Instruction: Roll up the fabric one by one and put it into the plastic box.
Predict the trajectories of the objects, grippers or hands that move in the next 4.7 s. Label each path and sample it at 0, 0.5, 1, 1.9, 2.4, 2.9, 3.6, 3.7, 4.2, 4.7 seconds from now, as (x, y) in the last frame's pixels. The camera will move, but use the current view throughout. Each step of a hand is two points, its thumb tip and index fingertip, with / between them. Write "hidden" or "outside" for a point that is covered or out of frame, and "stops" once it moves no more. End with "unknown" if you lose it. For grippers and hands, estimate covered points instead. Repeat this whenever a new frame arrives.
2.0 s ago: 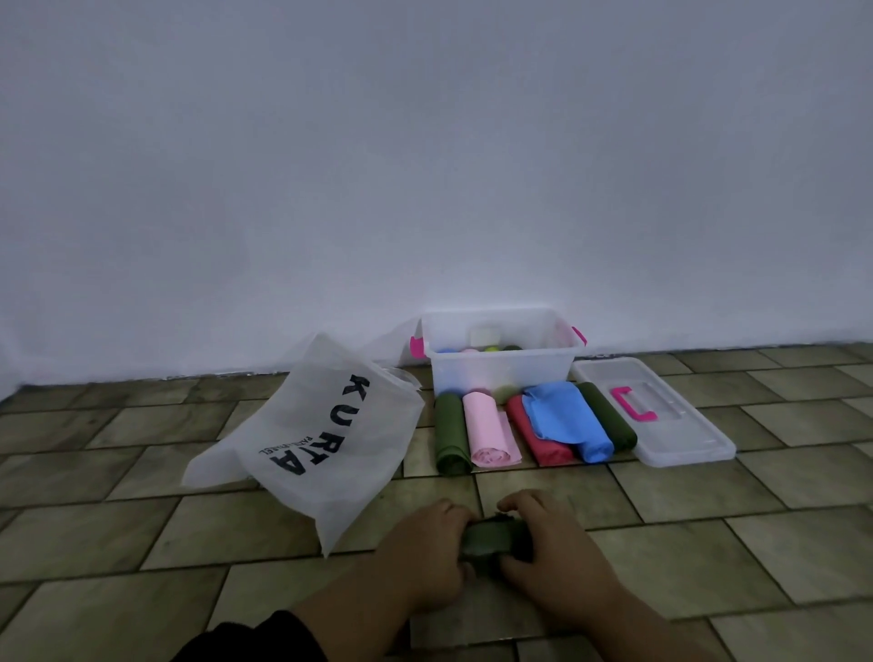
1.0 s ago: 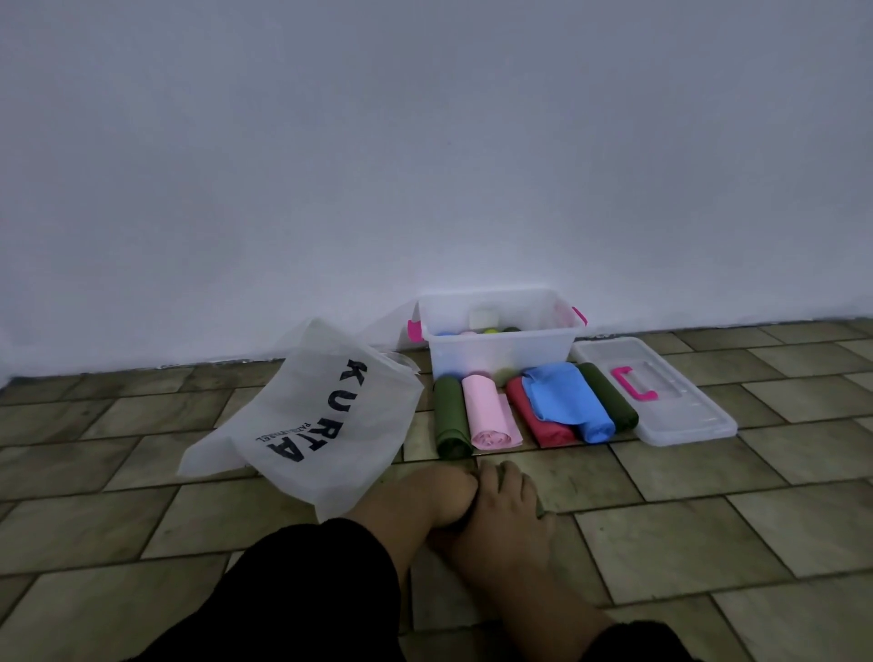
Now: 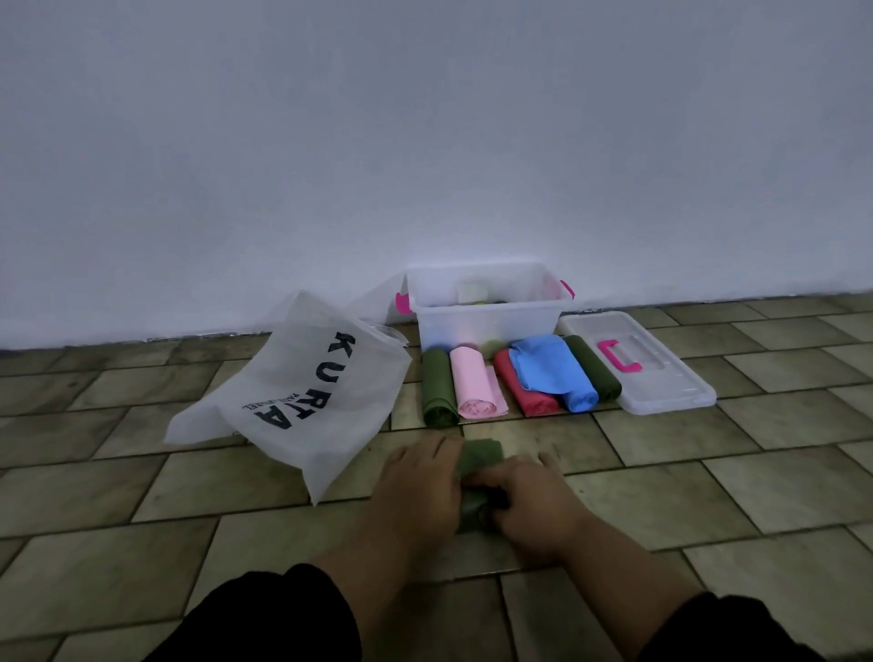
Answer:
dark green fabric roll: (477, 485) (462, 482) (459, 461) (520, 310) (513, 295) (509, 299) (506, 303) (516, 299) stops
pink fabric roll: (475, 382) (475, 382) (475, 382) (475, 382) (475, 382) (475, 382) (475, 382) (475, 382) (464, 370) (485, 463)
left hand: (460, 466)/(466, 432) (450, 470)/(444, 473) (420, 433)/(390, 431) (473, 286)/(437, 273) (460, 297)/(431, 283) (460, 298)/(443, 290) (459, 300)/(444, 298) (460, 301)/(438, 296) (449, 401)/(445, 387) (450, 400)/(458, 385)
right hand: (486, 505)/(452, 468) (471, 476)/(468, 454) (468, 459)/(477, 457) (528, 312)/(528, 303) (516, 293)/(527, 282) (521, 301)/(527, 306) (509, 293)/(516, 295) (510, 275)/(507, 273) (464, 375)/(466, 367) (495, 483)/(481, 451)

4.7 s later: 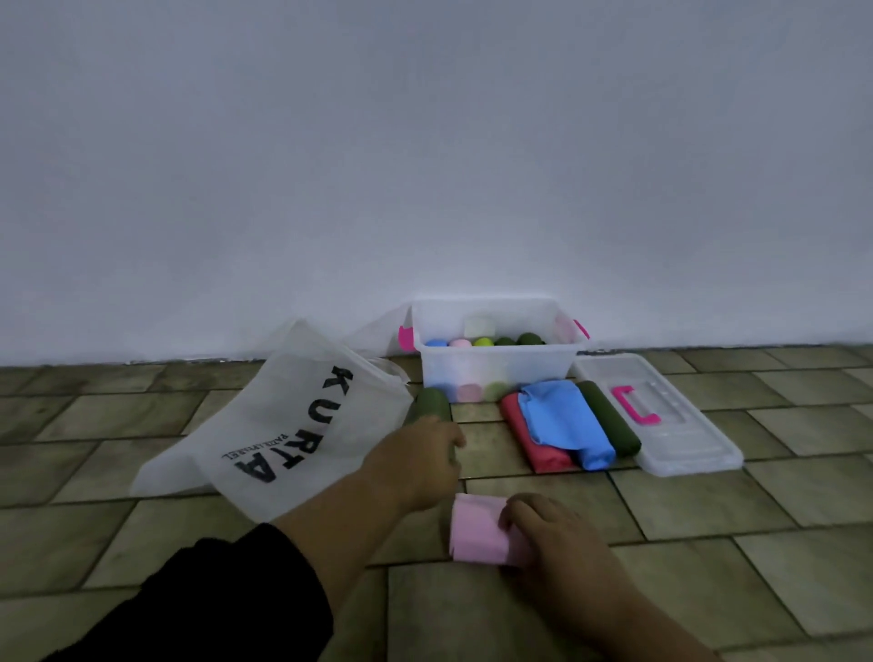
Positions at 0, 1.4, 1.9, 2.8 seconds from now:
pink fabric roll: (491, 531) (496, 553) (500, 554) (495, 561)
left hand: (455, 458)/(465, 439) (487, 536)/(479, 515) (492, 568)/(487, 531) (508, 512)/(474, 478)
right hand: (503, 561)/(489, 521) (508, 592)/(499, 528) (505, 575)/(500, 527) (494, 536)/(493, 544)

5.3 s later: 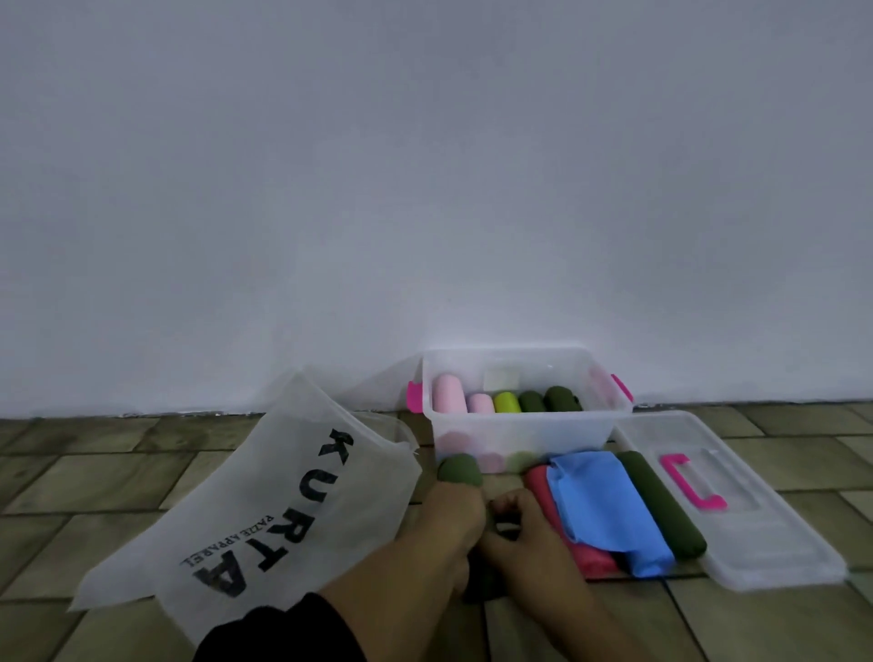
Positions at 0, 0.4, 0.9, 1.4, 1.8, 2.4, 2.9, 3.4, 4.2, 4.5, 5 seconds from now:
dark green fabric roll: (472, 525) (508, 375) (472, 385) stops
dark green fabric roll: (663, 505) (663, 505) (663, 505) (663, 505) (663, 505) (632, 517) (577, 517) (512, 447) (500, 390) stops
blue fabric roll: (606, 508) (606, 508) (606, 508) (606, 508) (606, 508) (606, 508) (606, 508) (606, 508) (606, 508) (606, 508) (568, 525)
left hand: (478, 470)/(491, 484) (490, 349)/(450, 334) (480, 400)/(430, 364) (482, 399)/(431, 366) (480, 392)/(435, 357) (543, 607)/(548, 555) (586, 508)/(584, 497) (515, 395)/(515, 399) (491, 408)/(449, 369) stops
right hand: (470, 528)/(483, 513) (505, 376)/(518, 361) (473, 395)/(480, 402) (478, 402)/(484, 400) (619, 441)/(618, 440) (641, 559)/(658, 527) (580, 564)/(595, 542) (520, 460)/(516, 435) (506, 403)/(515, 382) (503, 403)/(504, 391) (579, 514)/(588, 499)

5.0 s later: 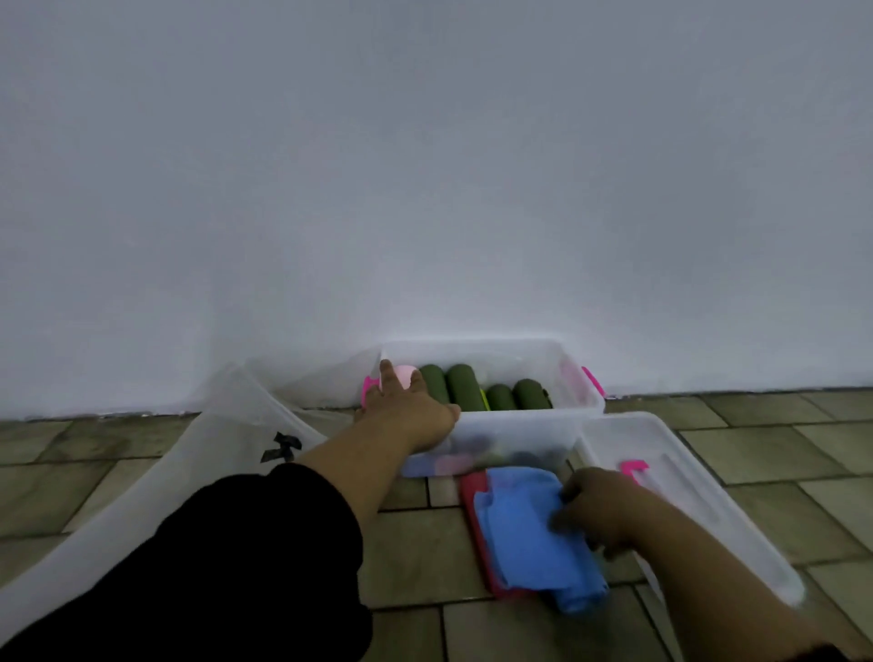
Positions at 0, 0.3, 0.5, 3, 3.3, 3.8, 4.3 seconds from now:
blue fabric roll: (537, 534) (540, 547) (504, 535) outside outside outside outside
left hand: (456, 404)/(410, 364) (478, 434)/(447, 396) (505, 492)/(497, 512) (416, 623)/(410, 597) (428, 636)/(415, 612) outside/(445, 643) outside/(424, 656)
right hand: (549, 523)/(558, 503) (523, 533)/(545, 517) (506, 501)/(526, 453) outside/(446, 597) outside outside (447, 655)/(460, 629)

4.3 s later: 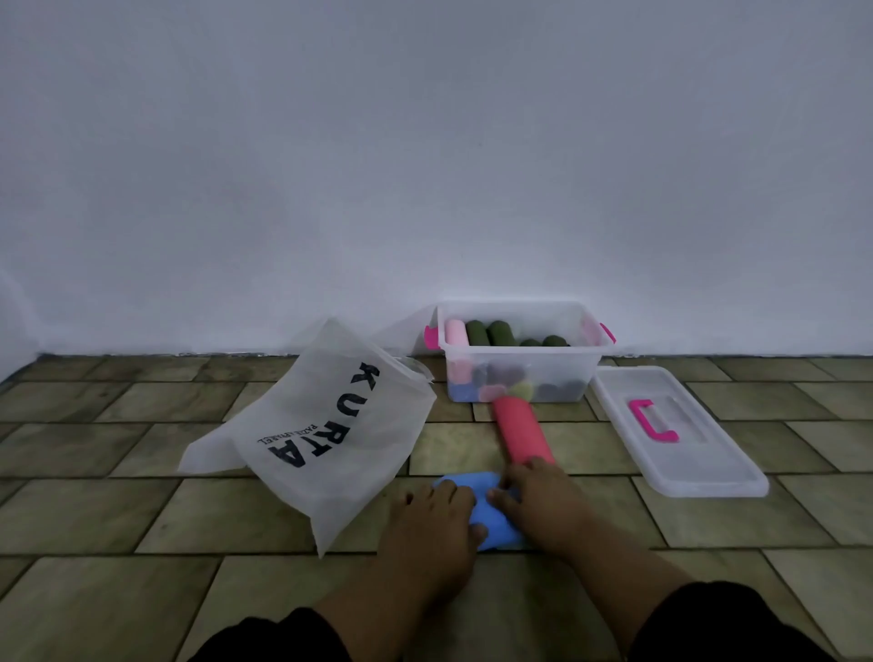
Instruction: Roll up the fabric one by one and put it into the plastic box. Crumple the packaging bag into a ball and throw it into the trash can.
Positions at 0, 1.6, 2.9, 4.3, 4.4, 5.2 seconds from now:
blue fabric roll: (483, 509) (524, 333) stops
red fabric roll: (522, 433) (522, 433) (508, 432) (552, 328) stops
left hand: (482, 520)/(471, 495) (498, 346)/(474, 318) (508, 410)/(517, 416) (498, 338)/(471, 319) (498, 338)/(472, 318) (420, 435)/(392, 432)
right hand: (488, 487)/(496, 481) (528, 335)/(541, 329) (502, 433)/(510, 417) (531, 343)/(535, 332) (532, 340)/(535, 333) (479, 418)/(499, 388)

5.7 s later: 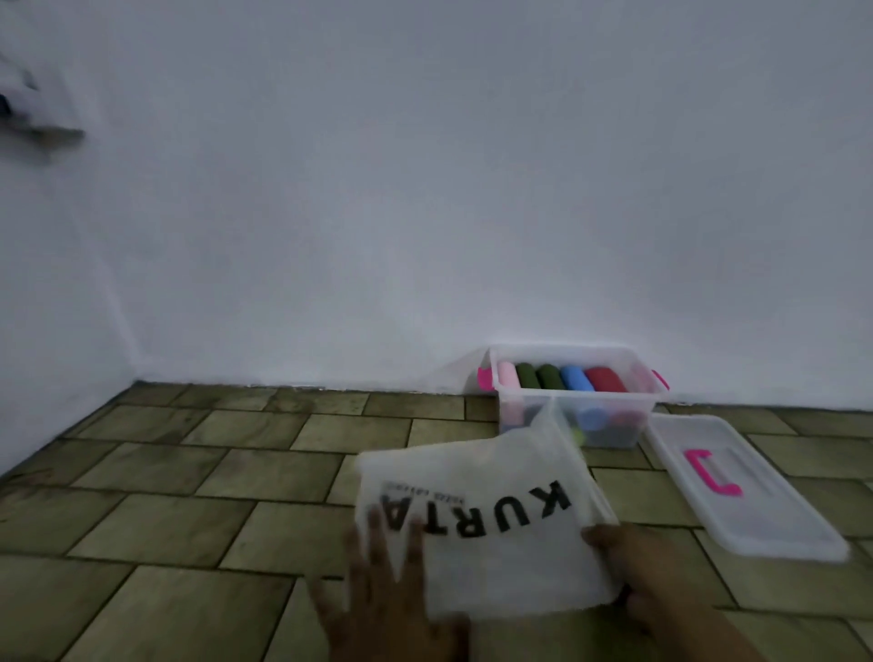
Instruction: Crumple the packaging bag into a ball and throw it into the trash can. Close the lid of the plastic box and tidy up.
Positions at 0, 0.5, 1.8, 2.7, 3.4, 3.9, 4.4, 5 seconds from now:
white KURTA packaging bag: (477, 519) (505, 482) (552, 548) outside outside outside outside hidden
left hand: (491, 623)/(415, 527) (514, 475)/(509, 503) (532, 483)/(493, 465) outside outside outside outside outside
right hand: (577, 535)/(592, 544) (473, 575)/(513, 475) (505, 619)/(522, 556) outside outside outside outside outside

